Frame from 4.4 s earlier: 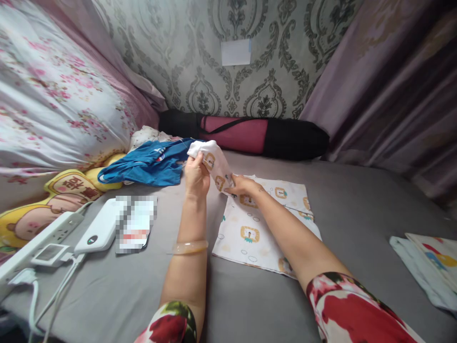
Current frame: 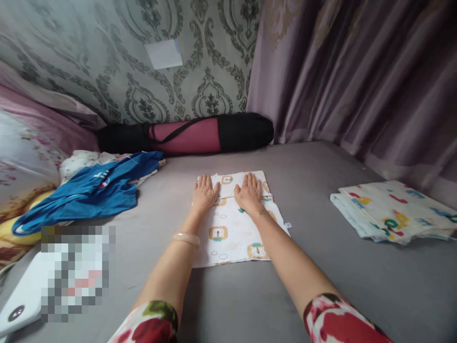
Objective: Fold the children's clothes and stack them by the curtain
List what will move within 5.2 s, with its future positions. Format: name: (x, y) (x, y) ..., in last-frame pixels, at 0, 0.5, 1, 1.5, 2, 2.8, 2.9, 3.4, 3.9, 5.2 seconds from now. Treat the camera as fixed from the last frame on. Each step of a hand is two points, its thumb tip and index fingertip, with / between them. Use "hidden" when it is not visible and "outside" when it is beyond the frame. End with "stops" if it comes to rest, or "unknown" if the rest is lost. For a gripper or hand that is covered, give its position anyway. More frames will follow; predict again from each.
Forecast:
left hand: (218, 184)/(209, 177) (210, 186)/(205, 179) (199, 203)/(189, 189) (199, 232)/(189, 210) (195, 236)/(190, 220) (192, 235)/(188, 217) (193, 236)/(190, 217) (194, 239)/(190, 218) (191, 237)/(188, 215) (190, 237)/(195, 229)
right hand: (239, 186)/(247, 175) (244, 185)/(250, 177) (274, 183)/(267, 179) (276, 223)/(270, 210) (278, 235)/(272, 217) stops

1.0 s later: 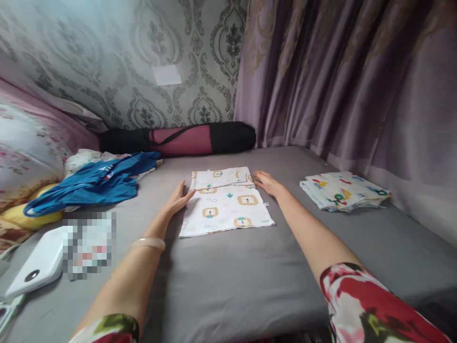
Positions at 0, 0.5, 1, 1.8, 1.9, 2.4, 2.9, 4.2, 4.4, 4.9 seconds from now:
left hand: (194, 191)/(185, 182) (194, 213)/(186, 197) (191, 216)/(186, 206) (189, 215)/(184, 202) (189, 216)/(186, 202) (190, 216)/(186, 202) (187, 216)/(185, 200) (187, 214)/(191, 211) (182, 213)/(188, 212) (207, 181)/(211, 176)
right hand: (255, 173)/(250, 172) (257, 202)/(253, 194) (259, 210)/(255, 199) (259, 210)/(255, 200) (259, 210)/(255, 200) (260, 210)/(256, 200) (259, 210)/(255, 200) (260, 210)/(254, 200) (264, 210)/(257, 200) (242, 175)/(237, 173)

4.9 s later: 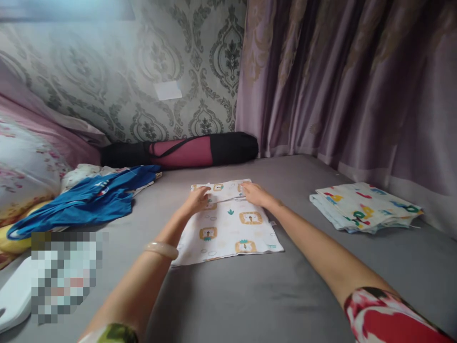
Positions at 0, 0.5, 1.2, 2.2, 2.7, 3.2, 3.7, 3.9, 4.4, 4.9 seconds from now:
left hand: (206, 195)/(211, 189) (215, 189)/(207, 183) (207, 190)/(198, 186) (207, 191)/(202, 185) (221, 204)/(221, 193) (203, 264)/(207, 248) unknown
right hand: (244, 188)/(239, 186) (223, 191)/(221, 184) (236, 186)/(243, 180) (236, 187)/(240, 180) (224, 204)/(222, 195) (263, 254)/(255, 240) (274, 248)/(267, 254) (281, 244)/(263, 242) (279, 236)/(258, 233) (291, 240)/(266, 237)

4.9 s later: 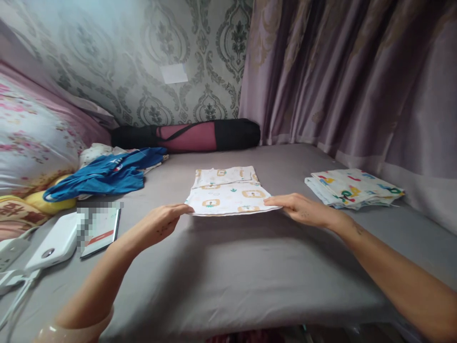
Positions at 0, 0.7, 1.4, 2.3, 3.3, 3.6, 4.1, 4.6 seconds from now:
left hand: (179, 215)/(194, 214) (188, 206)/(189, 207) (192, 181)/(194, 179) (195, 183)/(193, 185) (226, 192)/(225, 184) (226, 193)/(225, 184) (223, 190)/(218, 181) (221, 190)/(215, 182)
right hand: (284, 209)/(263, 206) (272, 196)/(268, 199) (259, 177)/(259, 176) (259, 178)/(261, 181) (230, 193)/(227, 183) (230, 193)/(227, 183) (235, 189)/(234, 179) (237, 188)/(236, 179)

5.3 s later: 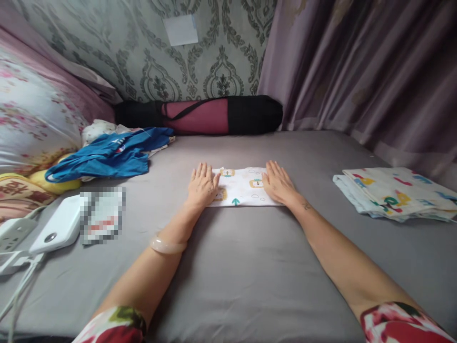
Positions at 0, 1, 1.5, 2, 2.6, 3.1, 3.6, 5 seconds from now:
left hand: (219, 177)/(211, 169) (222, 180)/(218, 173) (202, 163)/(210, 169) (186, 163)/(198, 163) (182, 163)/(195, 162) (183, 162)/(195, 162) (212, 165)/(219, 164) (229, 184)/(231, 175)
right hand: (263, 175)/(266, 166) (251, 180)/(255, 169) (226, 182)/(231, 170) (217, 179)/(223, 167) (203, 180)/(210, 168) (197, 184)/(199, 172) (223, 181)/(226, 169) (243, 182)/(244, 170)

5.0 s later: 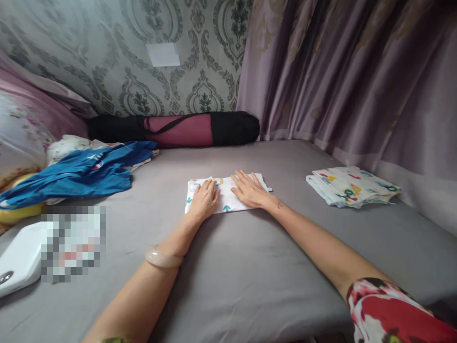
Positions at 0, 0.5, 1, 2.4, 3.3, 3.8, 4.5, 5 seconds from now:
white lion-print child's shirt: (228, 194) (228, 194) (228, 194) (228, 194) (228, 194) (228, 194) (230, 194) (236, 170)
left hand: (219, 192)/(220, 184) (217, 192)/(217, 183) (212, 190)/(207, 181) (235, 203)/(226, 186) (227, 193)/(226, 183) (212, 184)/(210, 182) (206, 185)/(202, 182) (201, 158)/(199, 157)
right hand: (232, 189)/(231, 178) (236, 190)/(234, 181) (248, 184)/(250, 175) (233, 191)/(232, 181) (234, 190)/(231, 181) (245, 181)/(244, 176) (250, 181)/(246, 178) (267, 159)/(258, 156)

